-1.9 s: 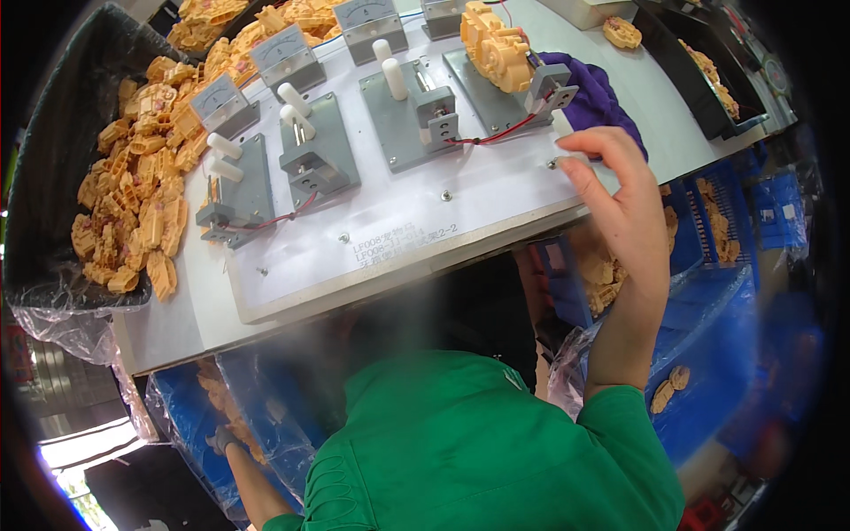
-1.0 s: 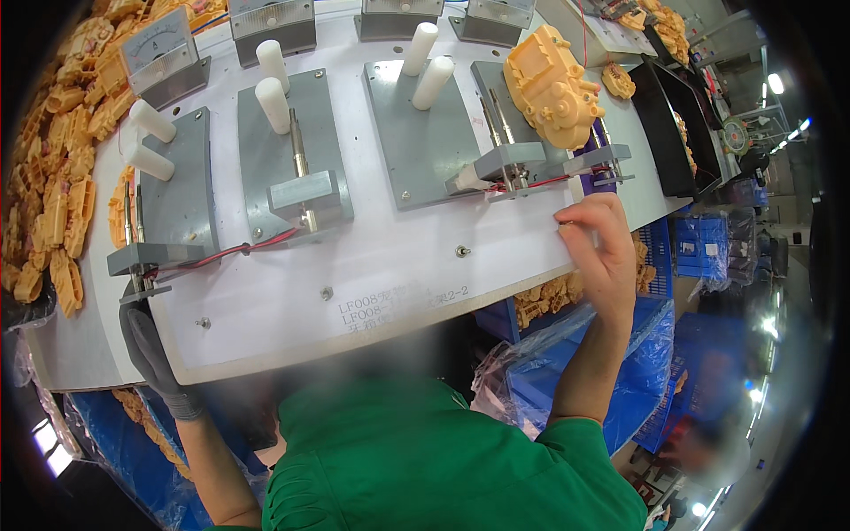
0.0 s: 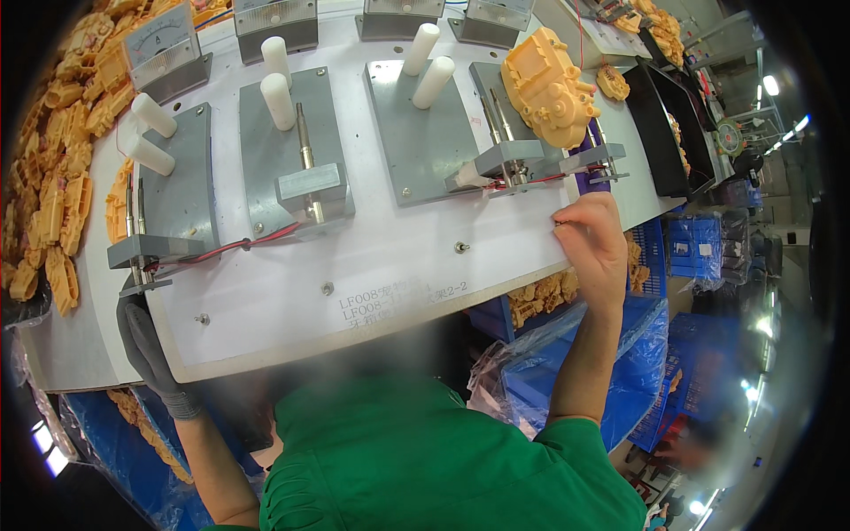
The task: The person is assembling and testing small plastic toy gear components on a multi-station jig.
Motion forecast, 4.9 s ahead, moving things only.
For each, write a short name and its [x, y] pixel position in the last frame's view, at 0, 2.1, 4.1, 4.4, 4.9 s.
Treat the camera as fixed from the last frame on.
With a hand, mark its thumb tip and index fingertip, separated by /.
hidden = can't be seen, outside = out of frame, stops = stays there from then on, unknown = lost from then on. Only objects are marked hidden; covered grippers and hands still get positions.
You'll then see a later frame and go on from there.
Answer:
yellow plastic gearbox: hidden hidden [47, 305] [30, 273] [61, 130]
gray spring-loaded contact slider: [145, 285] [145, 285] [199, 231] [215, 263] [196, 282]
right hand: [553, 231]/[560, 218] [598, 151]/[601, 135] [219, 304]/[200, 215] [225, 329]/[198, 258] [208, 357]/[178, 292]

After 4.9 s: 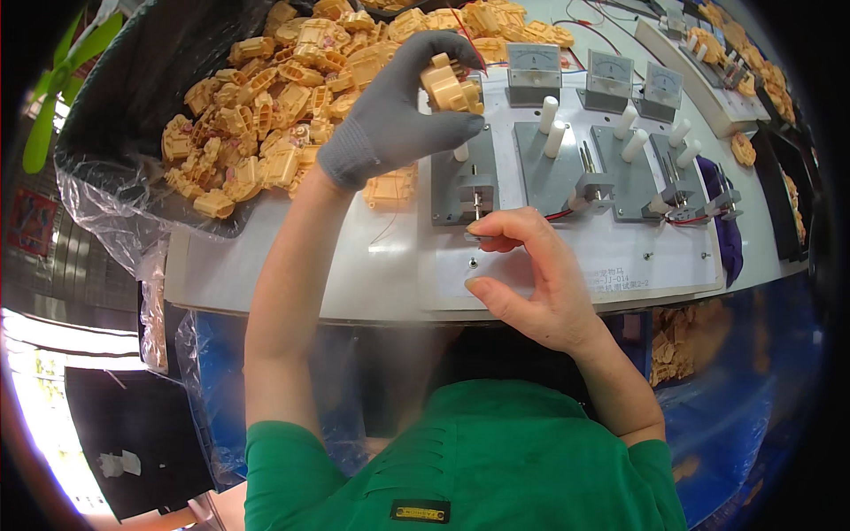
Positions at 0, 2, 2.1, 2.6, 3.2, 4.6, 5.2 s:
yellow plastic gearbox: [452, 90] [459, 144] stops
yellow plastic gearbox: hidden [393, 79] [399, 78] [439, 73] [542, 112] [555, 151] [558, 135]
gray spring-loaded contact slider: [479, 234] [473, 213] stops
gray spring-loaded contact slider: [594, 200] [594, 200] [594, 200] [596, 224] [596, 234] [593, 232] [596, 207]
left hand: [483, 119]/[470, 59] [354, 82]/[367, 31] [366, 84]/[375, 28] [415, 96]/[403, 18] [519, 105]/[562, 104] [524, 143]/[587, 141] [377, 103]/[359, 63]
right hand: [475, 285]/[480, 229] [594, 224]/[606, 183] [593, 226]/[605, 184] [584, 241]/[593, 212] [577, 252]/[589, 227] [577, 255]/[591, 226] [601, 235]/[622, 197]

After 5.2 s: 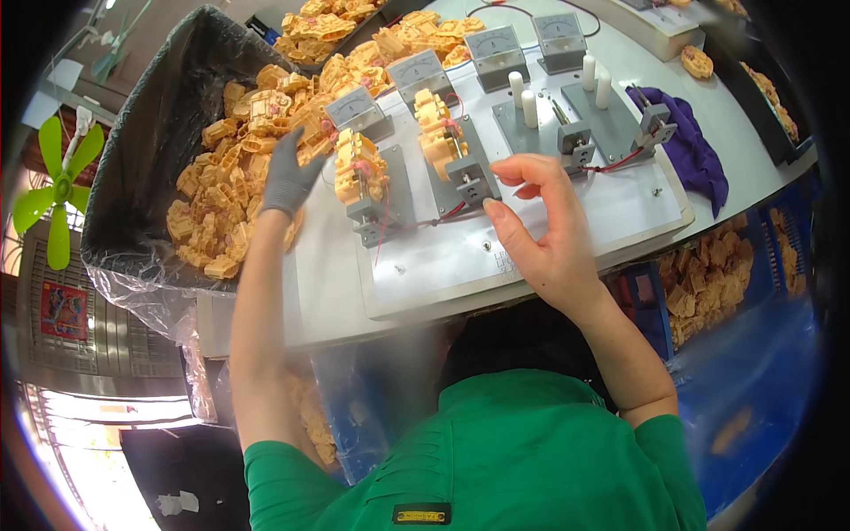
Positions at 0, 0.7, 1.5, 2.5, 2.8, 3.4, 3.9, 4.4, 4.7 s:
yellow plastic gearbox: hidden hidden [234, 201] [330, 138] [409, 86] [466, 51] [532, 127] [527, 105] [527, 105]
gray spring-loaded contact slider: [580, 154] [580, 154] [580, 154] [580, 154] [577, 156] [585, 178] [582, 170] [576, 154] [576, 154]
left hand: [321, 153]/[298, 125] [251, 184]/[221, 177] [241, 189]/[228, 194] [341, 152]/[313, 118] [405, 111]/[388, 69] [442, 55]/[458, 29] [522, 131]/[569, 83] [321, 219]/[291, 184] [338, 242]/[307, 210]
right hand: [495, 212]/[500, 169] [531, 218]/[527, 177] [534, 207]/[533, 167] [601, 173]/[607, 138] [582, 178]/[585, 140] [577, 200]/[587, 169] [575, 198]/[586, 163] [602, 178]/[615, 144] [591, 184]/[596, 154]

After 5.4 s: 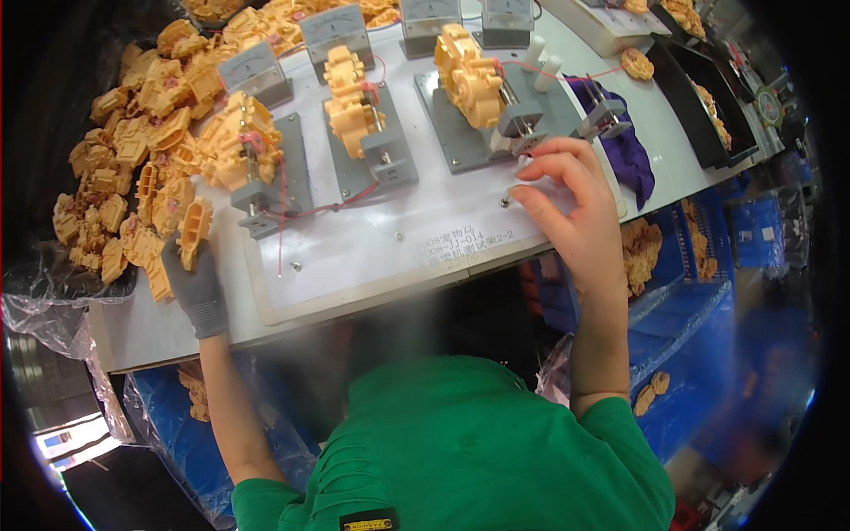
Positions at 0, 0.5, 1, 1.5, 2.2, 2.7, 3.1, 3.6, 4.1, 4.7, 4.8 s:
yellow plastic gearbox: [194, 231] [110, 118] outside outside [576, 71] [530, 34] [544, 30] [568, 49] [562, 90] [556, 70] [556, 70]
gray spring-loaded contact slider: [612, 127] [612, 122] [603, 124] [615, 148] [617, 147] [616, 144] [616, 142] [621, 146] [621, 143] [617, 130] [617, 130]
left hand: [200, 242]/[180, 233] [141, 153]/[132, 119] outside outside [573, 51]/[592, 47] [512, 16]/[559, 15] [542, 30]/[562, 24] [584, 59]/[612, 53] [552, 93]/[579, 70] [157, 181]/[137, 149] [166, 185]/[148, 162]
right hand: [525, 195]/[534, 178] [601, 127]/[614, 104] [587, 135]/[602, 120] [590, 144]/[608, 142] [596, 142]/[611, 142] [595, 143]/[610, 140] [593, 145]/[609, 138] [599, 148]/[615, 139] [599, 145]/[614, 134] [629, 146]/[643, 119] [633, 146]/[643, 120]

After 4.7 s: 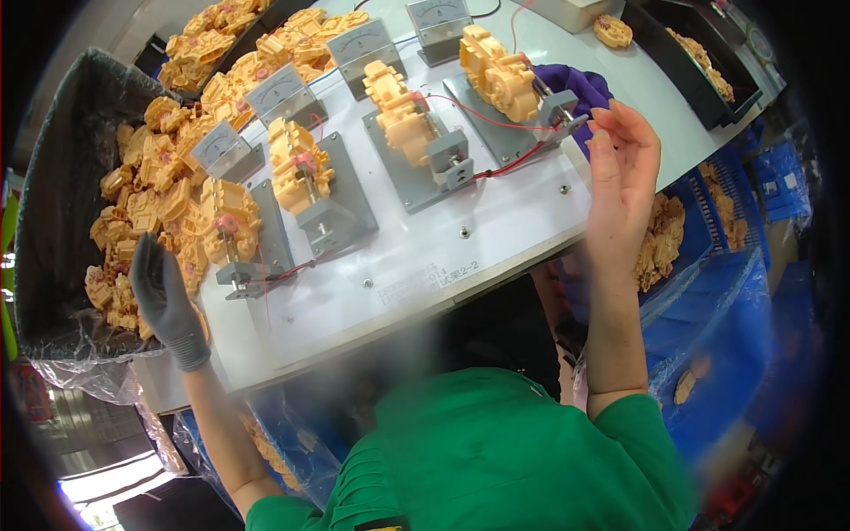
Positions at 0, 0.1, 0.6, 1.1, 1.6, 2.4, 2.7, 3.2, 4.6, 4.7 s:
left hand: [169, 259]/[146, 235] [179, 257]/[160, 239] [223, 235]/[207, 216] [235, 232]/[222, 211] [233, 244]/[212, 218] [238, 252]/[213, 228] [237, 248]/[211, 225] [236, 246]/[210, 223] [229, 234]/[219, 208] [229, 234]/[220, 209]
right hand: [597, 140]/[610, 102] [602, 138]/[611, 102] [630, 137]/[634, 111] [634, 136]/[629, 120] [612, 132]/[612, 118] [581, 200]/[579, 190] [585, 189]/[584, 183] [582, 186]/[583, 181] [494, 237]/[487, 221] [495, 236]/[487, 220]

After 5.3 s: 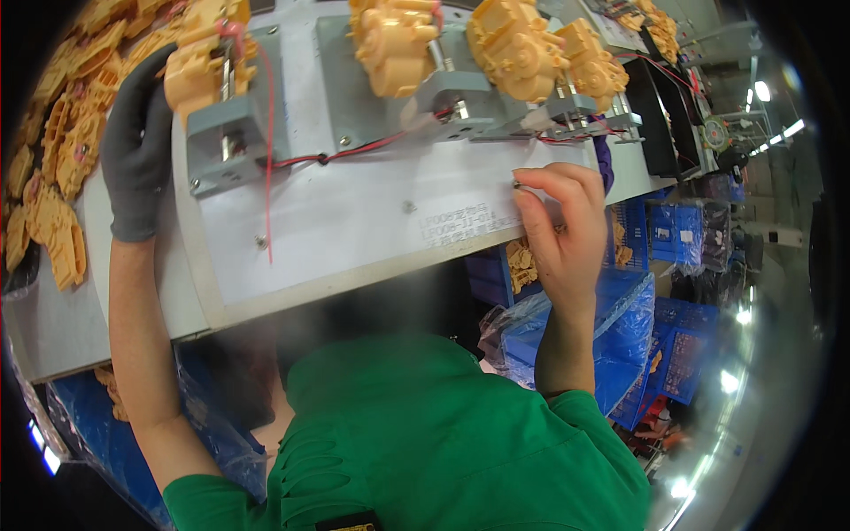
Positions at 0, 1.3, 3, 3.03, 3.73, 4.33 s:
left hand: [161, 90]/[165, 53] [187, 61]/[191, 36] [371, 333]/[403, 314] [393, 315]/[430, 290] [504, 198]/[518, 174] [505, 230]/[529, 206]
right hand: [516, 200]/[520, 180] [426, 201]/[432, 190] [535, 213]/[547, 196] [564, 202]/[577, 184] [588, 178]/[589, 165] [588, 178]/[585, 167]

